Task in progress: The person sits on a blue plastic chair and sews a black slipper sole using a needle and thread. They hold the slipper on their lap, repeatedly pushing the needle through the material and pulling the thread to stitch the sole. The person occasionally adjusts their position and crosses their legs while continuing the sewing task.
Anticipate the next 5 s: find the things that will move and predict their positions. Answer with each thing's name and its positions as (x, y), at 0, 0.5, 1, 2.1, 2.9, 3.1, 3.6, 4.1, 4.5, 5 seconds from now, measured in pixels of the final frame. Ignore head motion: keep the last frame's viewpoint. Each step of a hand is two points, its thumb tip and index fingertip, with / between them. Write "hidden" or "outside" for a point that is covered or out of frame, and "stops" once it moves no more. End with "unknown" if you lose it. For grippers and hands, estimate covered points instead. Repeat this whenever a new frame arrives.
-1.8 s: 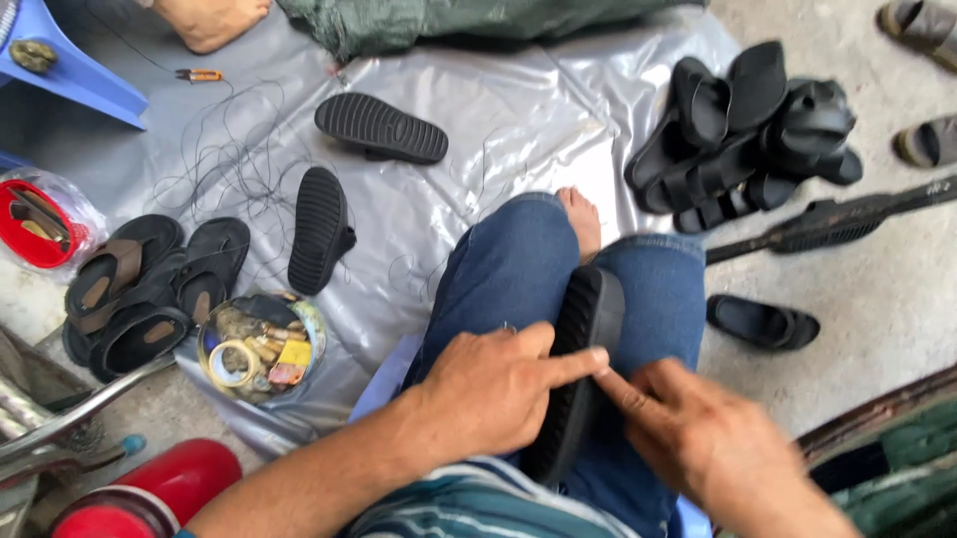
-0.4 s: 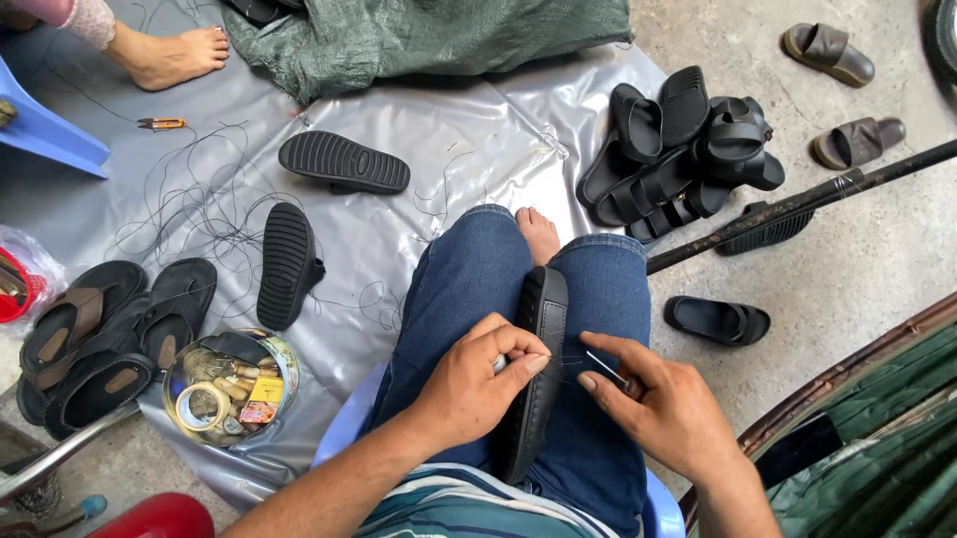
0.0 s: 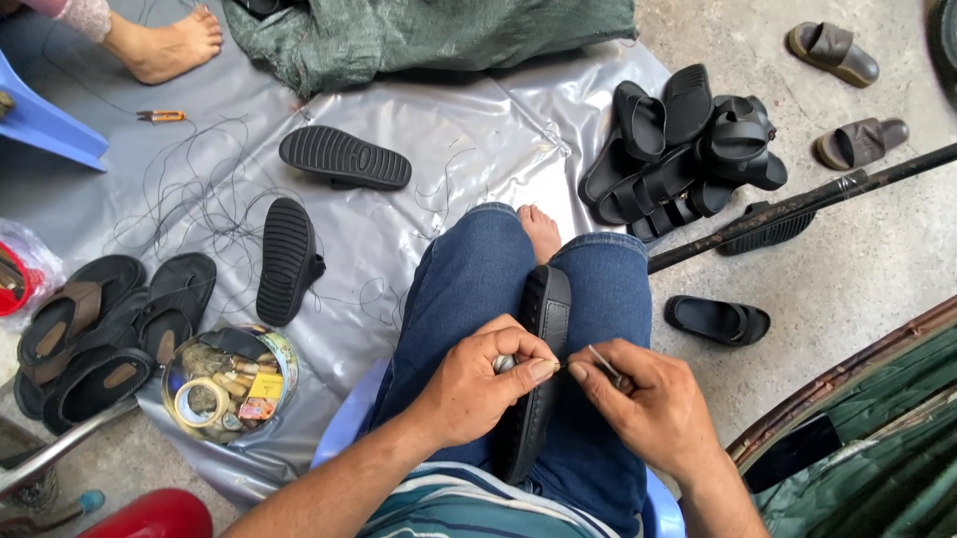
black slipper with ribbed sole: (535, 374) (543, 358) (538, 368) (538, 368) (533, 363) (533, 363) (536, 361) (542, 357) (544, 354) (533, 364)
metal sewing needle (awl): (604, 363) (585, 372) hidden (610, 343) (553, 348) (554, 347) (552, 344) (551, 340) (550, 338) (530, 336)
black sewing thread: (565, 366) (561, 399) hidden hidden hidden hidden hidden hidden hidden hidden
left hand: (544, 372)/(548, 376) (537, 420)/(530, 420) (488, 412)/(514, 351) (367, 292)/(387, 323) (529, 384)/(522, 356) (528, 383)/(524, 355) (533, 382)/(527, 356) (538, 379)/(537, 355) (544, 380)/(544, 357) (511, 377)/(522, 371)
right hand: (576, 374)/(578, 369) (581, 381)/(581, 368) (633, 384)/(658, 376) (614, 393)/(606, 329) (607, 378)/(558, 347) (608, 378)/(557, 346) (606, 378)/(559, 339) (594, 372)/(556, 343) (597, 363)/(573, 338) (578, 369)/(547, 339)

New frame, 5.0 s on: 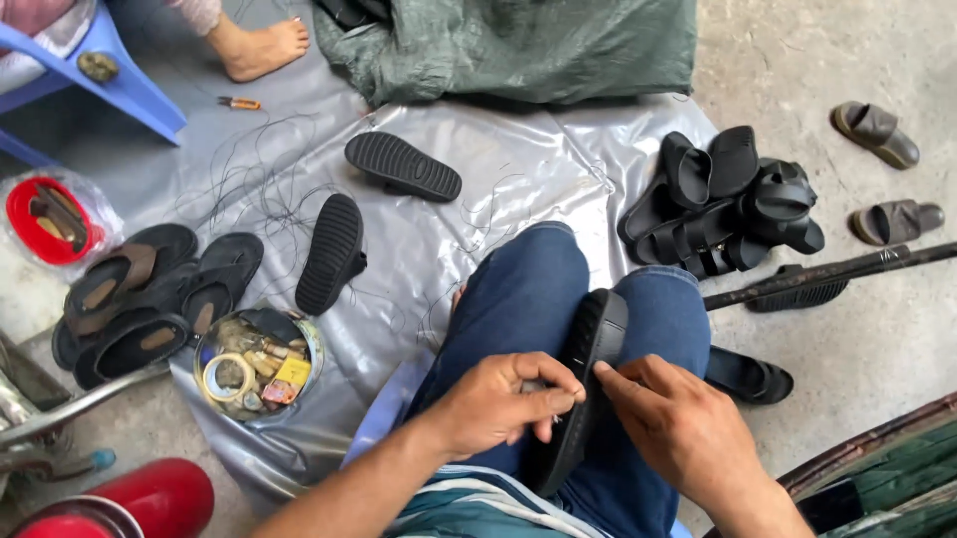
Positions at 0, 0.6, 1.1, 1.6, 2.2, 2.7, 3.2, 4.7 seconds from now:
black slipper with ribbed sole: (583, 392) (578, 401) (577, 391) (573, 394) (573, 391) (585, 396) (579, 372) (570, 385)
metal sewing needle (awl): (580, 365) hidden hidden (620, 400) (631, 392) (640, 386) (651, 383) (591, 361)
left hand: (564, 400)/(574, 397) (548, 388)/(605, 369) (603, 408)/(611, 367) (588, 386)/(590, 382) (567, 414)/(574, 403) (541, 432)/(573, 383) (548, 371)/(579, 355) (569, 402)/(572, 366)
right hand: (624, 404)/(598, 369) (627, 430)/(601, 384) (687, 437)/(636, 375) (622, 420)/(612, 361) (624, 424)/(609, 414) (620, 379)/(626, 370) (622, 368)/(617, 357) (645, 403)/(598, 363)

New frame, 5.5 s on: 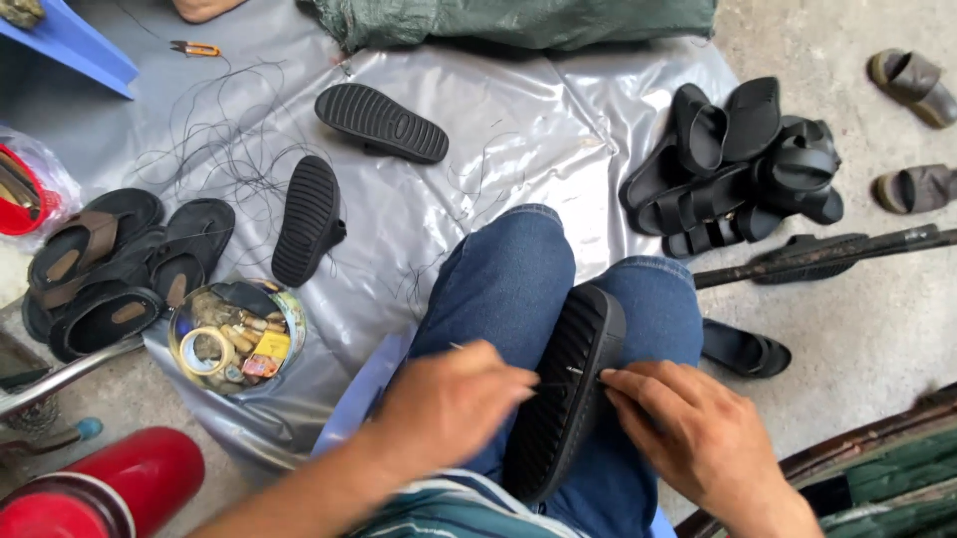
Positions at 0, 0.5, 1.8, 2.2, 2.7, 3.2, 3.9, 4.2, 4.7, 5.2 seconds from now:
metal sewing needle (awl): (579, 372) (576, 365) (591, 398) (681, 334) (681, 302) (639, 325) (586, 354) (583, 356) (579, 356) (574, 356)
black sewing thread: (550, 386) (556, 354) hidden (546, 362) hidden hidden hidden hidden hidden hidden
left hand: (517, 394)/(530, 383) (535, 363)/(535, 327) (551, 409)/(558, 400) (527, 379)/(544, 321) (550, 408)/(559, 358) (399, 297)/(397, 269) (564, 393)/(559, 355) (563, 396)/(556, 360) (573, 401)/(575, 373) (544, 389)/(558, 376)
right hand: (620, 400)/(611, 374) (618, 403)/(600, 372) (602, 412)/(602, 392) (643, 368)/(633, 371) (645, 326)/(636, 333) (749, 395)/(756, 340) (641, 396)/(595, 357) (640, 395)/(591, 360) (639, 403)/(602, 364) (626, 387)/(601, 359)

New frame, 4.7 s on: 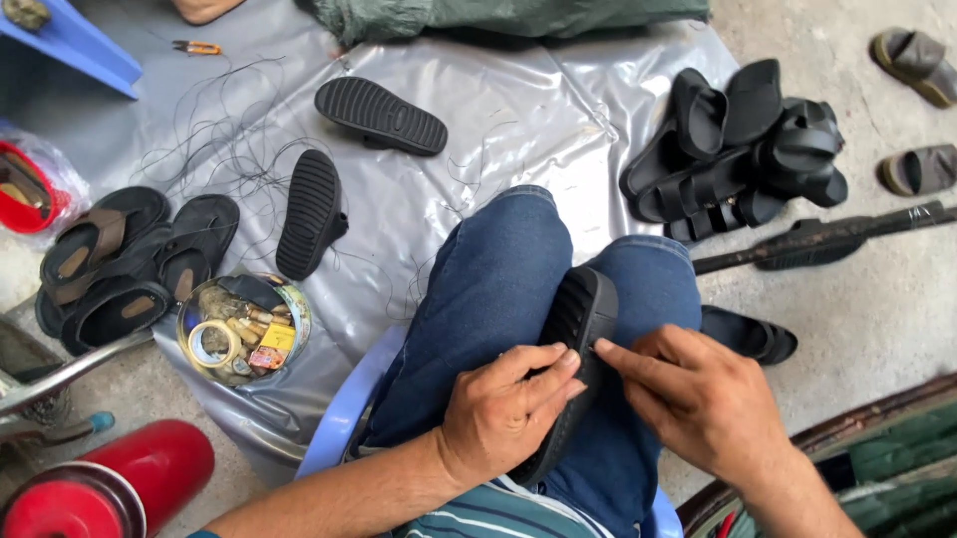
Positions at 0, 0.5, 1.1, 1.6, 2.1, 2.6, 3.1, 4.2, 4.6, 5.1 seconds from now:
black slipper with ribbed sole: (568, 374) (561, 373) (554, 376) (554, 372) (551, 385) (553, 372) (562, 371) (556, 372) stops
metal sewing needle (awl): (578, 342) (573, 342) (564, 336) (589, 339) (615, 341) (633, 310) (652, 278) (583, 334) (580, 335) hidden
black sewing thread: hidden hidden hidden (616, 340) (594, 349) hidden hidden hidden hidden hidden
left hand: (572, 385)/(573, 357) (543, 374)/(557, 361) (526, 335)/(526, 305) (528, 349)/(583, 326) (576, 356)/(579, 354) (536, 389)/(558, 346) (551, 424)/(552, 336) (561, 380)/(552, 339) stops
right hand: (638, 387)/(601, 349) (625, 371)/(599, 344) (610, 377)/(589, 344) (717, 401)/(664, 334) (611, 366)/(603, 360) (620, 377)/(608, 378) (634, 304)/(623, 319) (641, 369)/(593, 341) (639, 374)/(588, 339) (631, 374)/(586, 335)

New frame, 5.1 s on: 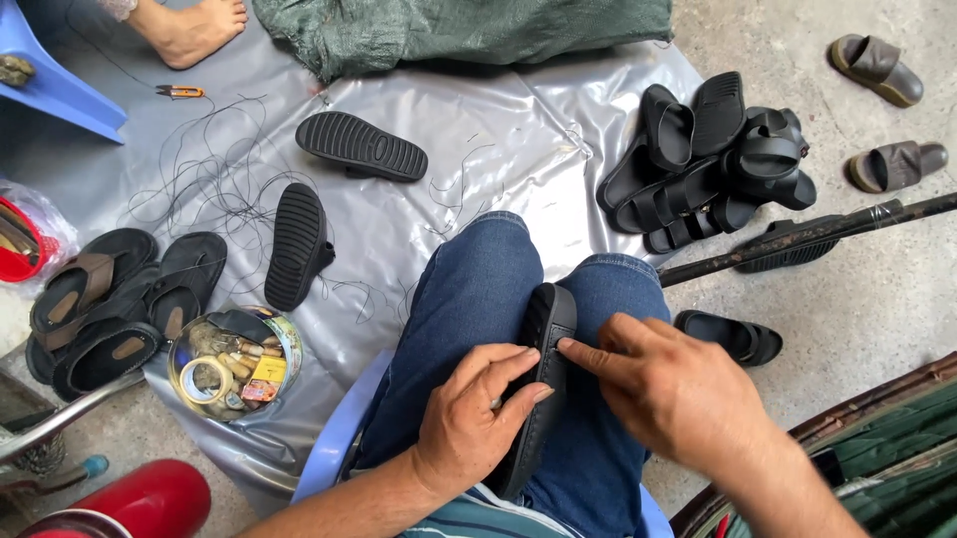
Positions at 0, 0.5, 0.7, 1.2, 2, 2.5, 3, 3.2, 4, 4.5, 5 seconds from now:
black slipper with ribbed sole: (535, 387) (542, 380) (540, 376) (553, 381) (549, 386) (547, 386) (541, 393) (542, 393) (543, 389) (556, 413) (550, 406)
metal sewing needle (awl): hidden hidden hidden hidden (552, 338) (552, 338) (564, 348) (569, 352) (588, 368) (606, 337) (590, 337)
left hand: (543, 392)/(533, 356) (542, 399)/(545, 368) (541, 394)/(542, 367) (459, 383)/(458, 392) (528, 347)/(522, 311) (523, 340)/(519, 313) (533, 351)/(570, 338) (574, 386)/(585, 333) (536, 393)/(544, 386) (460, 405)/(463, 435) (509, 378)/(557, 338)
right hand: (613, 381)/(567, 345) (608, 387)/(567, 354) (584, 369)/(564, 345) (612, 378)/(586, 341) (599, 375)/(574, 338) (597, 376)/(572, 339) (706, 398)/(666, 335) (682, 398)/(634, 341) (582, 386)/(591, 386) (598, 343)/(587, 330) (604, 358)/(592, 340)

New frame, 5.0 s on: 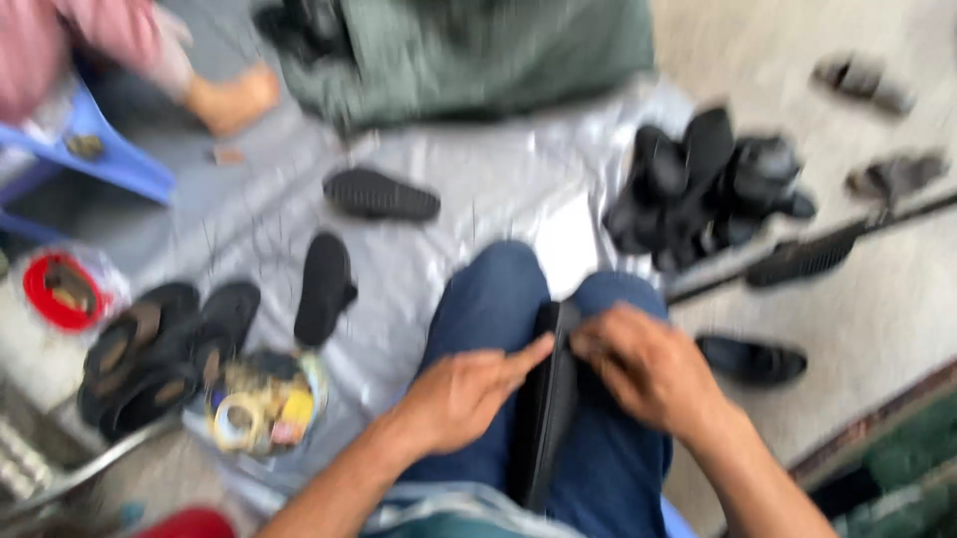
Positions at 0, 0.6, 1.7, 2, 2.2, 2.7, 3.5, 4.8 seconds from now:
black slipper with ribbed sole: (544, 403) (526, 385) (531, 373) (527, 363) (522, 359) (519, 375) stops
metal sewing needle (awl): (580, 341) (563, 343) hidden hidden (550, 322) hidden hidden (575, 306)
left hand: (510, 387)/(551, 345) (539, 392)/(537, 348) (548, 378)/(547, 346) (552, 371)/(551, 344) (535, 357)/(547, 342) (517, 351)/(540, 346) (558, 354)/(563, 334) (519, 396)/(516, 322)
right hand: (597, 362)/(584, 345) (623, 378)/(570, 343) (611, 364)/(569, 324) (597, 346)/(565, 323) (598, 341)/(572, 318) (589, 358)/(560, 335) (668, 377)/(605, 326) (567, 318)/(568, 311)

